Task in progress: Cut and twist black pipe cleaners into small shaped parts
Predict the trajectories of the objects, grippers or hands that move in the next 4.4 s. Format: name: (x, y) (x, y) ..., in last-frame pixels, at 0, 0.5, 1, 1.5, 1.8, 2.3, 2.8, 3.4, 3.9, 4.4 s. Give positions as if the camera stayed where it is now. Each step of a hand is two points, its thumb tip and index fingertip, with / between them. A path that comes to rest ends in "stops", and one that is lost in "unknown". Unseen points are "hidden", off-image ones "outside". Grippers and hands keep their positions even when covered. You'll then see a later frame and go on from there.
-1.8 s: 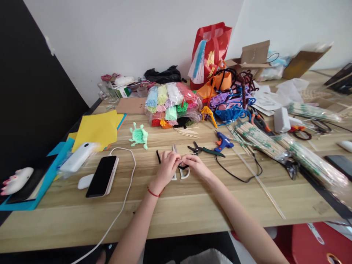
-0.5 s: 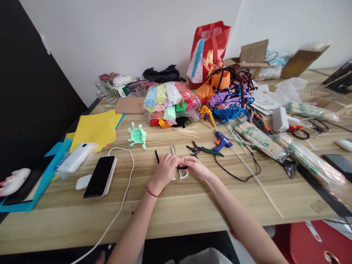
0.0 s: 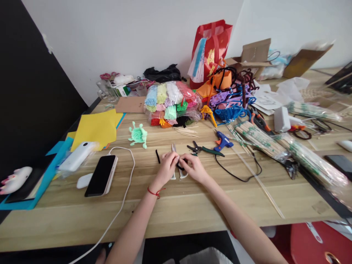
bent black pipe cleaner: (179, 164) (178, 164) (183, 166) (185, 166) (184, 166) (181, 165) (180, 166) (179, 160) (181, 155) (181, 155)
left hand: (178, 158)/(179, 163) (180, 158)/(178, 164) (180, 160)/(180, 163) (180, 164)/(183, 165) (181, 163)/(181, 163) (178, 159)/(180, 165) (179, 158)/(178, 165) (176, 156)/(176, 160) (177, 157)/(178, 157) (177, 158)/(177, 155)
right hand: (180, 161)/(178, 164) (180, 164)/(180, 167) (181, 160)/(180, 164) (183, 164)/(181, 165) (182, 163)/(181, 165) (180, 160)/(179, 164) (182, 163)/(180, 165) (184, 159)/(181, 157) (184, 157)/(182, 153) (184, 157)/(182, 153)

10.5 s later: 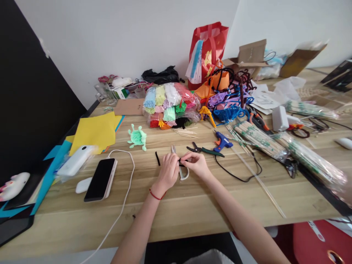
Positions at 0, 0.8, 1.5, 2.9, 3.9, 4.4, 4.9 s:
right hand: (181, 163)/(183, 161) (183, 162)/(184, 159) (183, 161)/(192, 159) (184, 161)/(196, 159) (185, 166)/(186, 173) (182, 162)/(195, 163) (183, 161)/(196, 169)

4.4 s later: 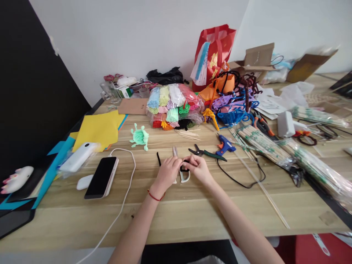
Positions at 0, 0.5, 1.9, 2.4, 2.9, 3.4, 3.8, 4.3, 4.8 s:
bent black pipe cleaner: (184, 166) (184, 163) (182, 161) (183, 160) (183, 160) (181, 163) (183, 160) stops
left hand: (182, 165)/(182, 167) (182, 161)/(182, 167) (180, 160)/(180, 159) stops
right hand: (183, 164)/(196, 166) (185, 164)/(197, 172) (184, 161)/(187, 159) (183, 163)/(185, 159) (188, 161)/(186, 160) (182, 165)/(179, 162) stops

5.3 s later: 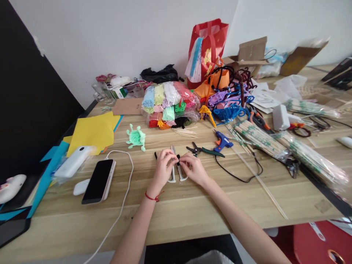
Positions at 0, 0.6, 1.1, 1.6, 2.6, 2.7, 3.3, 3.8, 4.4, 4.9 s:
right hand: (182, 163)/(177, 164) (181, 161)/(179, 159) (181, 161)/(180, 160) (183, 160)/(181, 161) (183, 160)/(183, 163) (183, 160)/(183, 163) (182, 159)/(179, 161) (184, 157)/(182, 154) (181, 162)/(179, 157) (181, 162)/(181, 161)

